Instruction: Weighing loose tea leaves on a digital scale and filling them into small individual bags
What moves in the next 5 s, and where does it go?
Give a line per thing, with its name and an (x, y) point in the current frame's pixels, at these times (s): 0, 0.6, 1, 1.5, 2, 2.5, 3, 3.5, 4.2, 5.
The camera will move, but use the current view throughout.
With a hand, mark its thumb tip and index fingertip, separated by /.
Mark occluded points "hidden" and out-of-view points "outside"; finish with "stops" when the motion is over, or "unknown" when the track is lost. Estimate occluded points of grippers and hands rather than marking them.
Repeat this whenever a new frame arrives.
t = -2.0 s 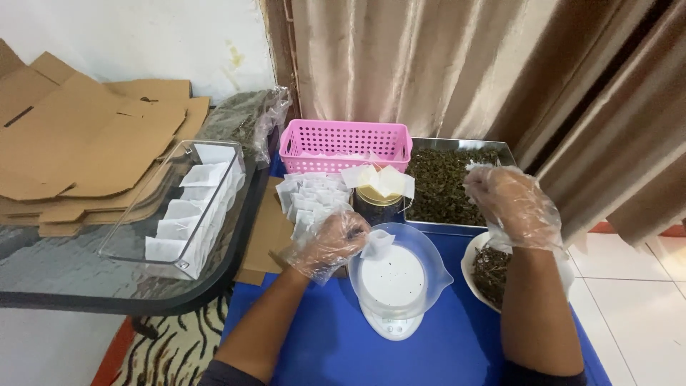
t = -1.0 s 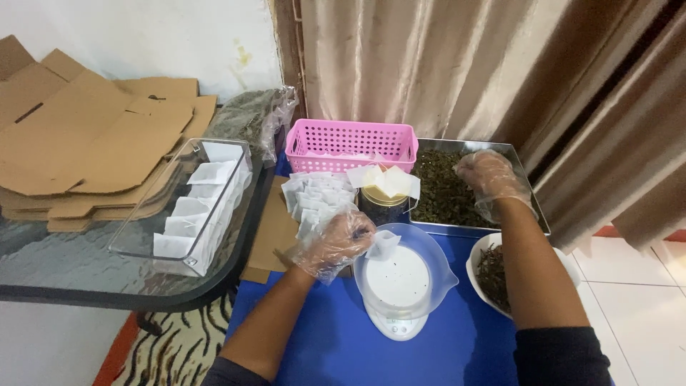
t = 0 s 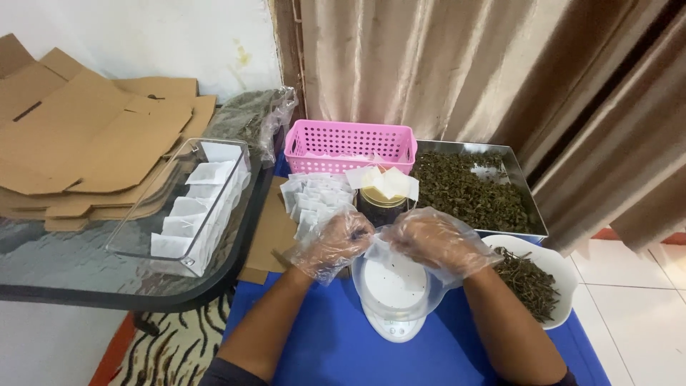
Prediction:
right hand: (404, 224)/(399, 220) (472, 179)/(473, 182) (460, 190)/(468, 190) (463, 182)/(463, 180) (452, 185)/(454, 186) (429, 196)/(427, 197) (386, 224)/(384, 218) (386, 233)/(384, 221) (404, 227)/(396, 220) (411, 236)/(404, 247)

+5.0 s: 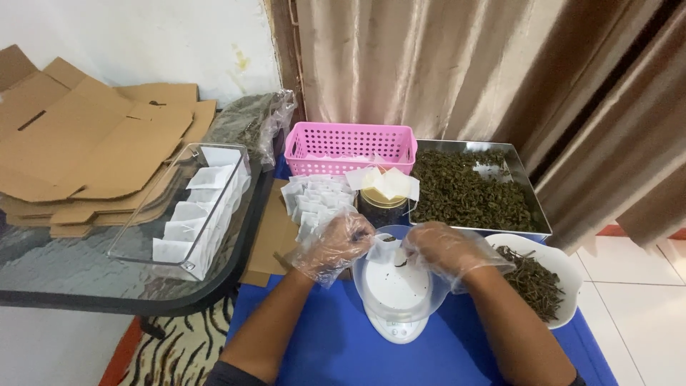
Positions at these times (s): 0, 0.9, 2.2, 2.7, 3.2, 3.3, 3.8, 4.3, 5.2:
right hand: (410, 238)/(404, 249) (524, 223)/(530, 236) (414, 235)/(415, 244) (414, 222)/(417, 225) (470, 197)/(471, 200) (460, 200)/(462, 202) (461, 185)/(460, 183) (404, 230)/(395, 224) (405, 242)/(389, 238)

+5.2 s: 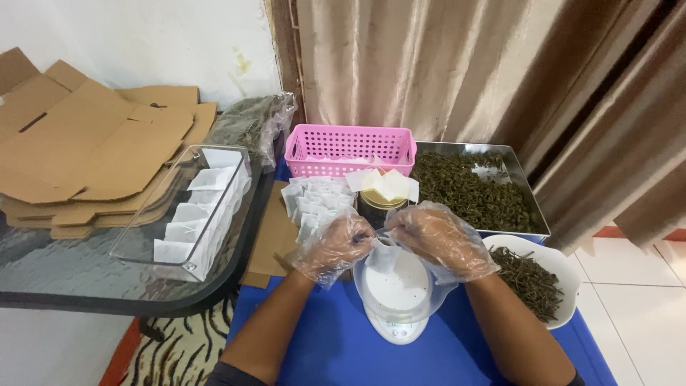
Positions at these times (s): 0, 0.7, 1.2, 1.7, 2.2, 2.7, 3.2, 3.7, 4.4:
right hand: (404, 244)/(388, 240) (467, 224)/(463, 230) (540, 231)/(547, 242) (472, 250)/(444, 231) (398, 227)/(390, 221) (419, 212)/(407, 205) (473, 184)/(473, 181) (444, 182)/(451, 181) (458, 192)/(454, 186)

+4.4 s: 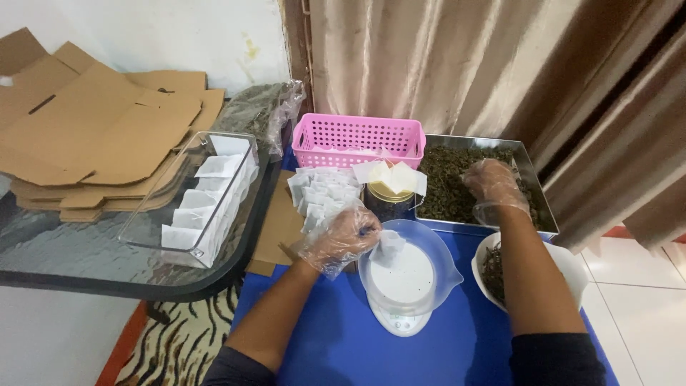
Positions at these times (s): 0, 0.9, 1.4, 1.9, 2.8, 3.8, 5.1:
pinch of dried tea leaves: hidden hidden (415, 247) (414, 245) (415, 261) (416, 268) (416, 268)
right hand: (467, 187)/(463, 181) (456, 194)/(451, 188) (417, 238)/(411, 240) (418, 232)/(414, 234) (417, 238)/(414, 239) (421, 238)/(427, 238) (419, 235)/(421, 236)

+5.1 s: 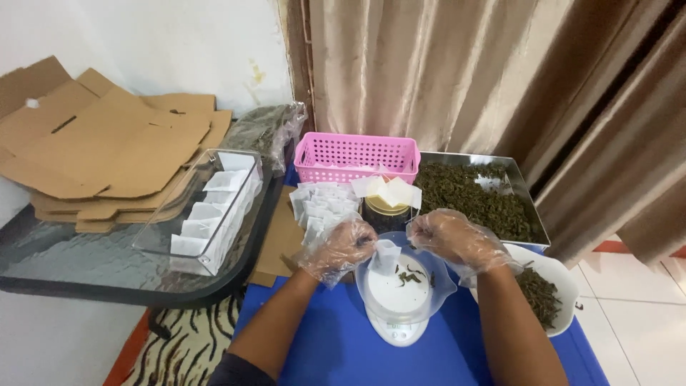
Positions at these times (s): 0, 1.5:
right hand: (411, 243)/(414, 245) (479, 230)/(475, 243)

